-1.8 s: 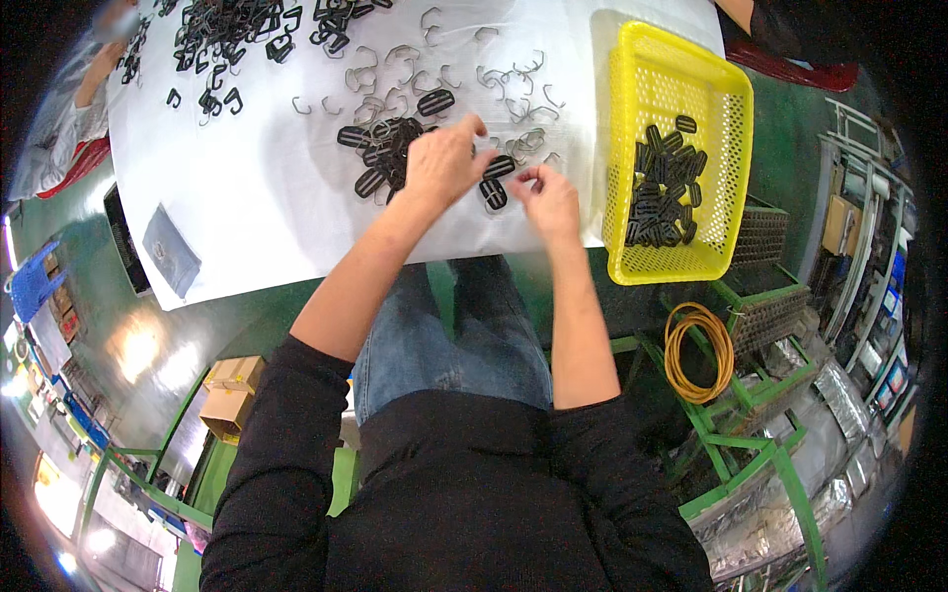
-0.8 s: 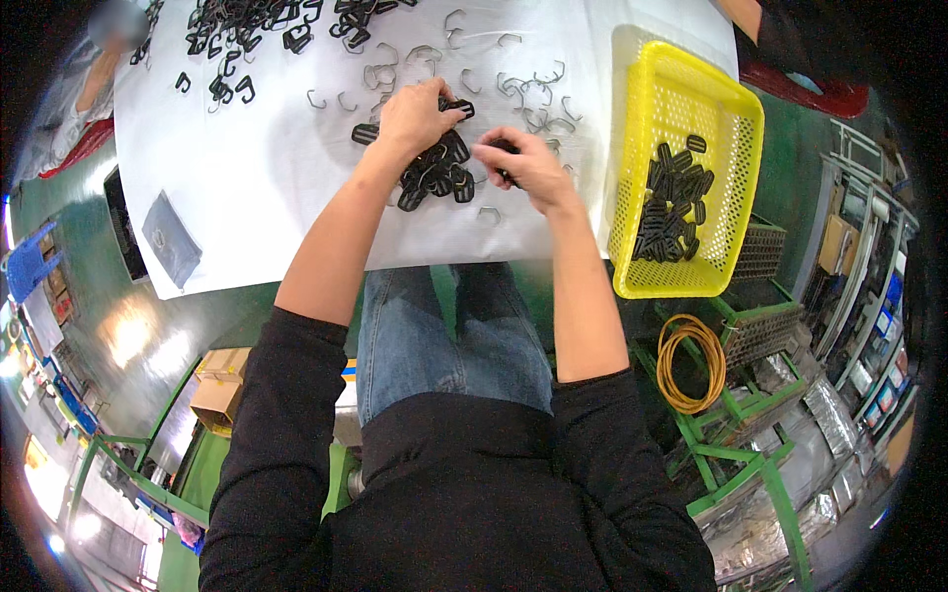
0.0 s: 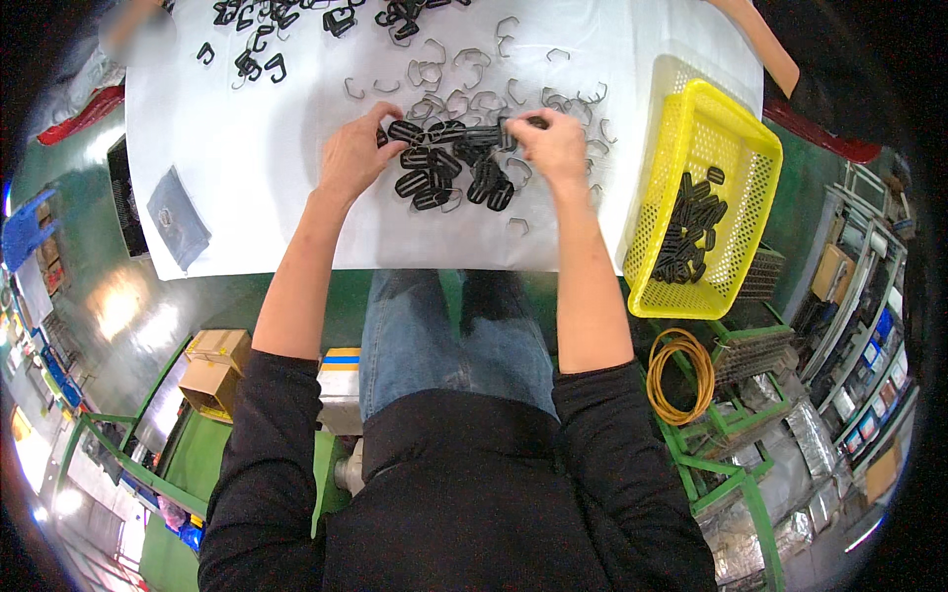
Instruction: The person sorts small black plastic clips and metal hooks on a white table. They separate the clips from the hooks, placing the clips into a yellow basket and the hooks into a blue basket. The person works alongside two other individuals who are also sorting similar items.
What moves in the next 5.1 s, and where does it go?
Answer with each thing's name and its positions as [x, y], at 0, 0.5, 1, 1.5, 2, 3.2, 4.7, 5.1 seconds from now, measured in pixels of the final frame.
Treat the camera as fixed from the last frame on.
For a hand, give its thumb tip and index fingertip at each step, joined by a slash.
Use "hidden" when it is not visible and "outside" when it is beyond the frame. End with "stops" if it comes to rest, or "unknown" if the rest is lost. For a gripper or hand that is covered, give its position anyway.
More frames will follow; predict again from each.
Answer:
handful of black oval buckles: [381, 135] [381, 125] [618, 168] hidden hidden hidden hidden hidden
handful of black oval buckles: [521, 129] [570, 157] [672, 206] [700, 228] hidden hidden hidden hidden
handful of black oval buckles: hidden hidden hidden hidden [476, 107] [446, 122] [445, 155] [482, 149]
handful of black oval buckles: hidden hidden hidden hidden [558, 115] [560, 134] [562, 131] [592, 148]
left hand: [403, 140]/[393, 124] [396, 121]/[382, 126] [643, 171]/[642, 168] [631, 159]/[645, 137] [466, 109]/[461, 94] [443, 127]/[428, 120] [471, 154]/[453, 138] [477, 152]/[469, 148]
right hand: [506, 124]/[514, 121] [580, 146]/[582, 148] [684, 206]/[681, 206] [693, 219]/[714, 215] [546, 123]/[552, 111] [545, 129]/[541, 104] [561, 128]/[568, 130] [595, 135]/[592, 136]

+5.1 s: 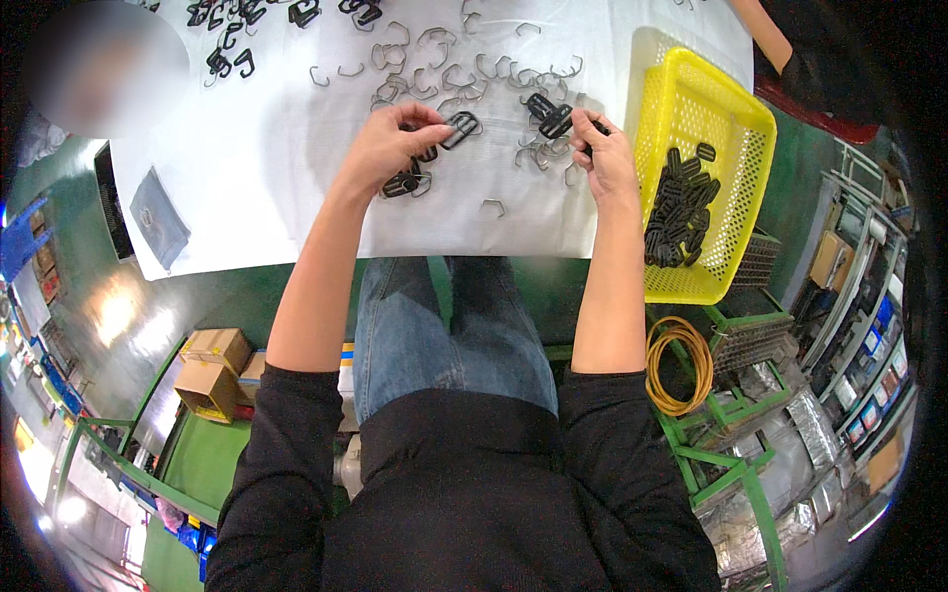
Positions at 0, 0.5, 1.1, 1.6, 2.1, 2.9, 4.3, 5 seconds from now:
bunch of metal wire hooks: [471, 80] [471, 80] [471, 80] [471, 80] [471, 80] [471, 80] [471, 80] [415, 110]
handful of black oval buckles: [452, 130] [384, 109] [575, 146] hidden hidden hidden hidden hidden
handful of black oval buckles: [570, 124] [542, 105] [651, 160] hidden hidden hidden hidden hidden
handful of black oval buckles: hidden hidden hidden hidden [380, 125] [386, 166] hidden hidden
handful of black oval buckles: hidden hidden hidden hidden [445, 138] [456, 136] [689, 208] hidden
left hand: [445, 133]/[438, 130] [401, 94]/[400, 99] [594, 123]/[601, 123] [549, 131]/[557, 108] [376, 137]/[367, 125] [387, 183]/[369, 184] [616, 141]/[608, 95] [402, 111]/[409, 78]
right hand: [572, 111]/[570, 113] [537, 104]/[554, 100] [659, 160]/[654, 163] [638, 178]/[650, 167] [436, 137]/[453, 127] [465, 135]/[468, 129] [681, 203]/[703, 198] [417, 83]/[406, 53]

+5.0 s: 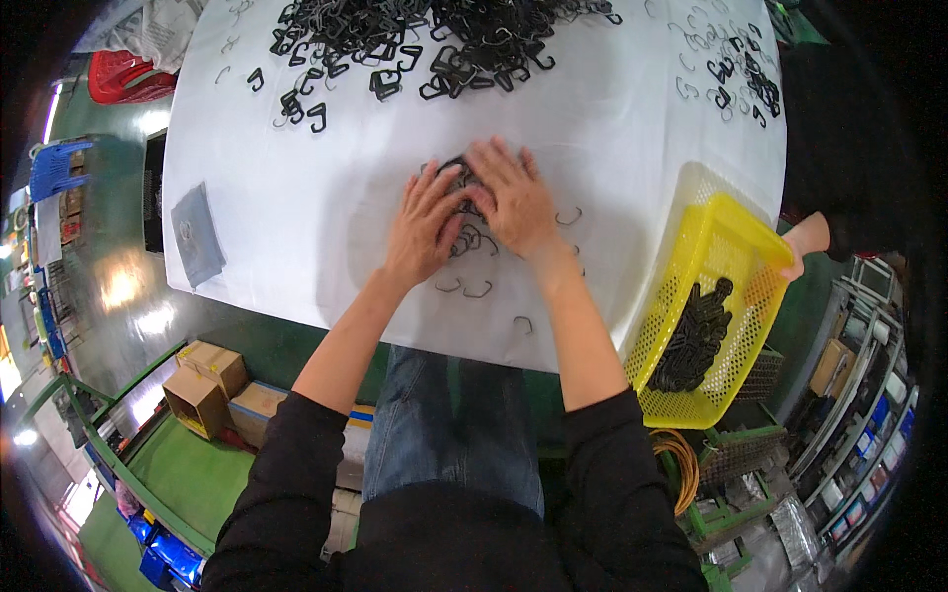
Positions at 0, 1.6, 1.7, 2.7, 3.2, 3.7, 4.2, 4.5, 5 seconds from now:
grey plastic pouch: [197, 234] [197, 234] [197, 234] [192, 259] [192, 332] [189, 317] [266, 216] [214, 254] [211, 224]
bunch of metal wire hooks: [470, 215] [439, 248] [439, 248] [252, 195] [176, 200] hidden hidden hidden hidden
black plastic hook clip: [453, 164] [379, 204] [383, 214] [189, 268] [195, 275] [201, 283] [207, 291] [210, 327] [214, 358]
left hand: [458, 214]/[471, 184] [373, 212]/[377, 199] [374, 217]/[378, 205] [188, 263]/[191, 263] [188, 341]/[190, 340] [179, 327]/[183, 324] [196, 295]/[203, 291] [210, 359]/[216, 357] [210, 359]/[213, 358]
right hand: [477, 189]/[472, 155] [515, 292]/[557, 269] [492, 283]/[534, 257] [255, 228]/[260, 175] [185, 218]/[172, 194] [160, 197]/[170, 193] [240, 189]/[249, 160] [187, 243]/[175, 226] [264, 275]/[268, 272]

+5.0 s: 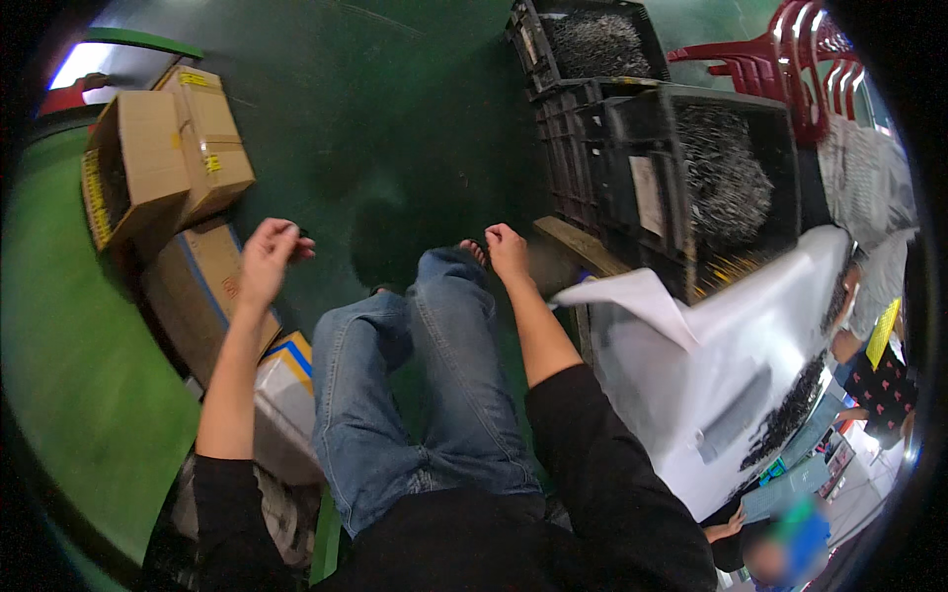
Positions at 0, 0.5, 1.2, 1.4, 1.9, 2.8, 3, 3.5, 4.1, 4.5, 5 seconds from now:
light blue plastic basket: [792, 481] [792, 481] [792, 481] [792, 481] [662, 550] [729, 565] stops
black plastic hook clip: [301, 234] [317, 160] [347, 235] [482, 379] hidden hidden hidden hidden hidden hidden hidden
heap of black hook clips: hidden hidden hidden hidden [781, 407] [781, 407] [781, 407] [784, 408] [756, 449] [749, 455] [749, 461]
left hand: [294, 230]/[298, 231] [315, 155]/[316, 158] [345, 230]/[354, 226] [492, 375]/[505, 356] [676, 544]/[677, 534] [763, 404]/[767, 401] [789, 361]/[796, 349] [788, 398]/[790, 380] [763, 408]/[764, 394] [734, 429]/[740, 424] [754, 423]/[746, 417]
right hand: [490, 232]/[491, 231] [470, 185]/[479, 180] [740, 212]/[771, 211] [725, 395]/[740, 384] [652, 541]/[661, 546] [728, 458]/[741, 452] [752, 434]/[753, 434] [790, 411]/[777, 401] [730, 472]/[736, 459] [710, 456]/[730, 448] [726, 452]/[732, 440]

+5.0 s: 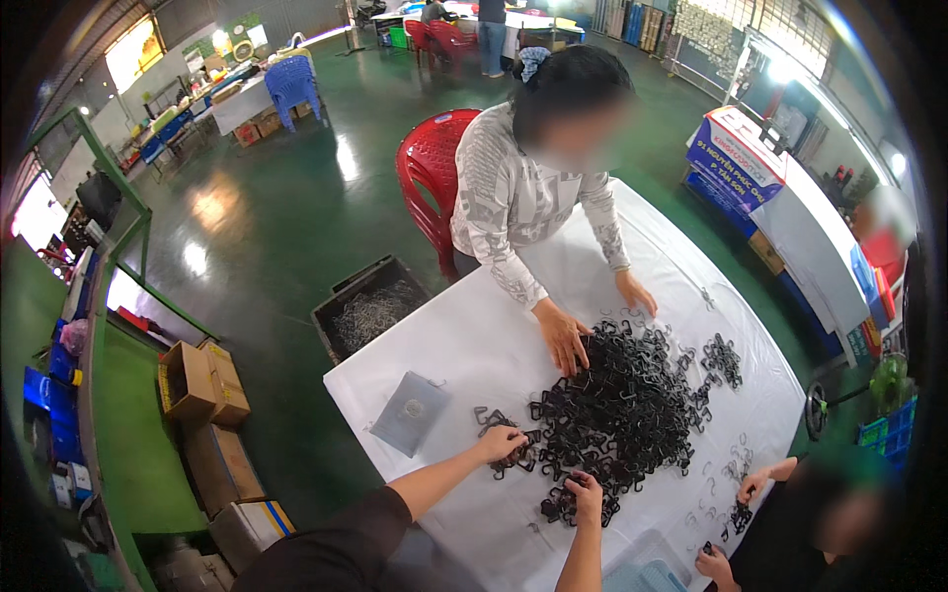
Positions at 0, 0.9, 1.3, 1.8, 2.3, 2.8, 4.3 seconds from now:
handful of black hook clips: hidden [553, 525] [550, 539] [572, 546] [556, 547] [555, 537] [545, 543]
handful of black hook clips: hidden hidden hidden hidden [509, 451] [512, 484] [517, 521]
left hand: [524, 432]/[523, 435] [517, 444]/[522, 446] [525, 467]/[528, 468] [545, 506]/[538, 495] [524, 452]/[512, 454] [537, 479]/[533, 478] [519, 522]/[520, 515]
right hand: [569, 482]/[576, 471] [560, 530]/[562, 527] [561, 544]/[562, 543] [592, 532]/[583, 535] [561, 521]/[563, 525] [574, 522]/[570, 521] [538, 539]/[549, 544]

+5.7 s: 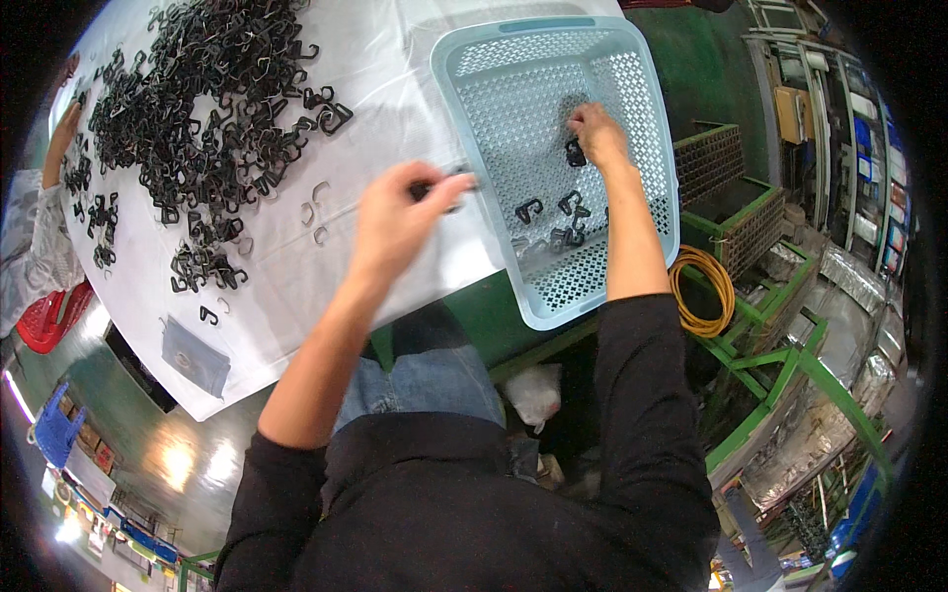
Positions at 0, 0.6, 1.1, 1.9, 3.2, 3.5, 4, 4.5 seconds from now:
handful of black hook clips: [575, 148] [519, 176] hidden hidden hidden hidden hidden hidden
handful of black hook clips: hidden hidden [185, 296] [174, 276] hidden [187, 252] [173, 322] [208, 296]
handful of black hook clips: hidden hidden [218, 220] [254, 215] [251, 215] [243, 220] [222, 243] [240, 253]
left hand: [465, 184]/[448, 191] [254, 248]/[242, 233] [191, 288]/[180, 277] [161, 259]/[171, 247] [180, 258]/[175, 262] [191, 248]/[188, 251] [162, 301]/[173, 297] [217, 290]/[207, 291]
right hand: [575, 118]/[582, 116] [361, 206]/[356, 195] [216, 234]/[218, 222] [254, 218]/[264, 211] [238, 228]/[253, 210] [231, 229]/[245, 221] [219, 246]/[222, 231] [232, 253]/[239, 238]

